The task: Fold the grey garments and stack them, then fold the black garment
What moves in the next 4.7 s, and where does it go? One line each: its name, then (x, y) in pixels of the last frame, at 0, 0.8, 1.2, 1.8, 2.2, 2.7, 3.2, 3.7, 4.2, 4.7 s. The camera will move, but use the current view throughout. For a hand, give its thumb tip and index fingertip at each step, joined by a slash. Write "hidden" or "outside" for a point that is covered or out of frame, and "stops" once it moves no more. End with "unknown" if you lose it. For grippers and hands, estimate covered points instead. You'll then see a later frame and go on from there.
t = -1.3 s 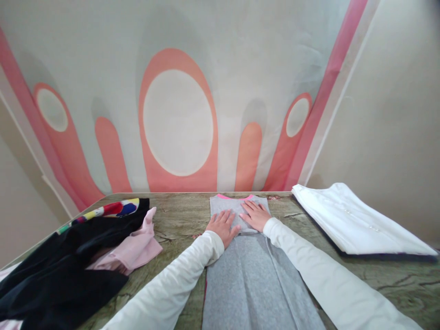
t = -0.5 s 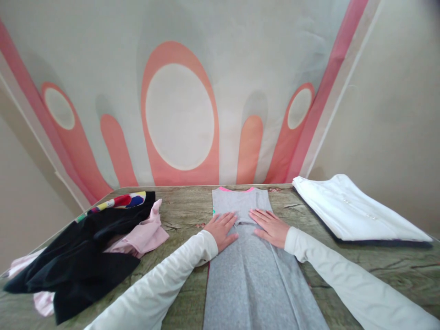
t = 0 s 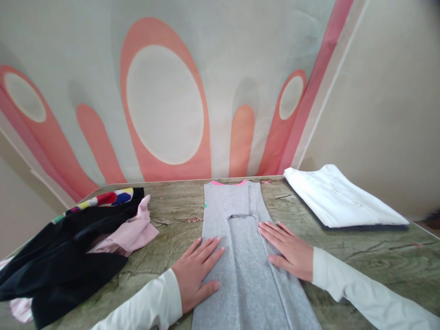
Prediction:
grey T-shirt with pink collar: (242, 242) (242, 242) (242, 242) (240, 233) (235, 212) (237, 210) (241, 211) (237, 206) (235, 193) (240, 223)
left hand: (220, 289)/(226, 252) (203, 283)/(213, 255) outside (209, 261)/(219, 259) (213, 185)/(218, 186) (216, 196)/(214, 185) (235, 220)/(232, 205) (219, 199)/(212, 183) (220, 172)/(218, 166) (220, 240)/(240, 231)
right hand: (269, 259)/(258, 232) (274, 271)/(259, 247) (310, 321)/(289, 311) (291, 239)/(279, 237) (256, 190)/(253, 190) (258, 195)/(256, 187) (256, 199)/(258, 190) (251, 193)/(254, 183) (253, 176)/(254, 170) (341, 267)/(288, 239)

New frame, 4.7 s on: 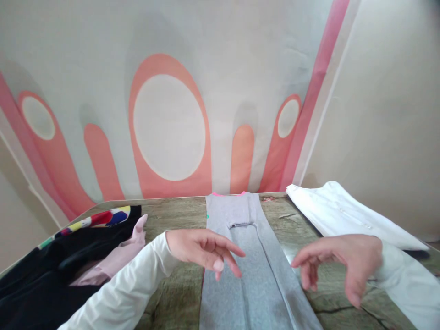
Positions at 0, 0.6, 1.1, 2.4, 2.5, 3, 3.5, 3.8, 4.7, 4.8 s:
left hand: (224, 275)/(246, 262) (241, 221)/(240, 220) (186, 216)/(180, 216) (232, 207)/(232, 193) (231, 208)/(232, 194) (230, 211)/(228, 198) (250, 222)/(247, 211) unknown
right hand: (369, 314)/(300, 272) (246, 224)/(245, 219) (244, 222)/(243, 223) (254, 210)/(252, 202) (254, 211)/(252, 201) (251, 211)/(250, 205) (248, 202)/(249, 195) (251, 200)/(251, 193) (267, 229)/(261, 218) (264, 233)/(258, 219)

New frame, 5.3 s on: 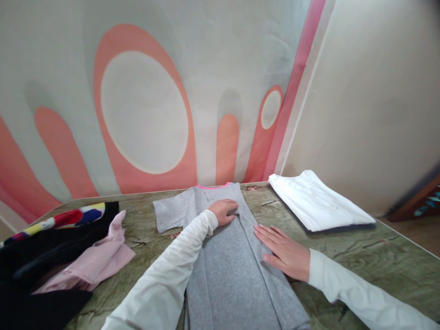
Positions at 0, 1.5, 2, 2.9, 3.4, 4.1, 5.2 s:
left hand: (235, 217)/(241, 208) (247, 226)/(248, 213) (276, 281)/(268, 237) (251, 246)/(248, 228) (172, 212)/(161, 203) (214, 196)/(218, 191) (203, 208)/(201, 200)
right hand: (266, 258)/(255, 233) (252, 225)/(242, 214) (239, 193)/(238, 188) (241, 197)/(241, 191) (239, 200)/(237, 195) (217, 205)/(214, 203) (234, 201)/(232, 188)

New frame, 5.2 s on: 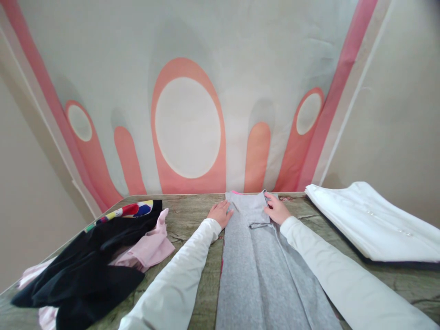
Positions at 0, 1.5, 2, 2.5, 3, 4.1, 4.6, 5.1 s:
left hand: (233, 211)/(231, 203) (252, 213)/(254, 207) (258, 231)/(259, 215) (256, 232)/(258, 215) (256, 232)/(257, 224) (256, 233)/(262, 224) stops
right hand: (265, 208)/(263, 195) (268, 208)/(262, 202) (267, 208)/(264, 201) (263, 209)/(264, 210) (272, 224)/(265, 220) (268, 206)/(264, 200) (271, 205)/(269, 200) (269, 208)/(265, 203)

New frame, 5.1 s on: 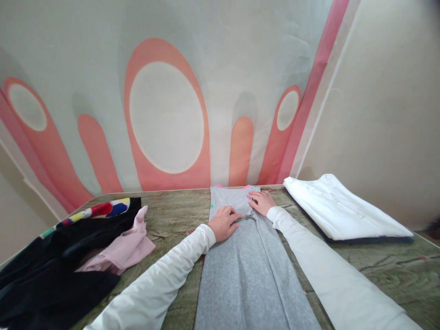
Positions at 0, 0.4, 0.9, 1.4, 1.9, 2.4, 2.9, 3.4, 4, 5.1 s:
left hand: (239, 226)/(244, 218) (239, 226)/(245, 219) (239, 226)/(246, 218) (239, 226)/(248, 215) (223, 215)/(223, 204) (227, 220)/(225, 205) (216, 208)/(210, 196) (231, 220)/(228, 205) (228, 216)/(230, 205) unknown
right hand: (251, 201)/(248, 197) (252, 193)/(250, 188) (251, 190)/(251, 192) (245, 195)/(242, 192) (242, 215)/(237, 204) (241, 221)/(234, 211) (241, 220)/(234, 210) (242, 215)/(239, 203) (241, 209)/(239, 199) outside

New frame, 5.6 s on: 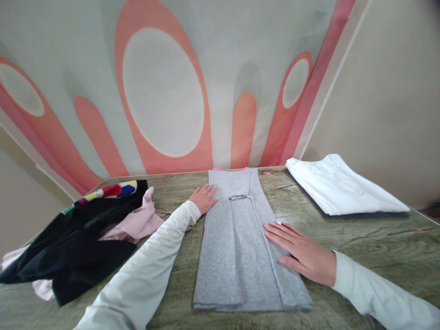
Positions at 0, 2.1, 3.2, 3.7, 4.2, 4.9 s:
grey T-shirt with pink collar: (241, 229) (242, 217) (233, 220) (224, 222) (217, 223) (227, 219)
left hand: (217, 200)/(218, 190) (264, 263)/(261, 252) (236, 218)/(226, 219) (196, 221)/(197, 221) (190, 228)/(186, 220) (199, 252)/(203, 237)
right hand: (279, 262)/(265, 236) (242, 178)/(245, 173) unknown

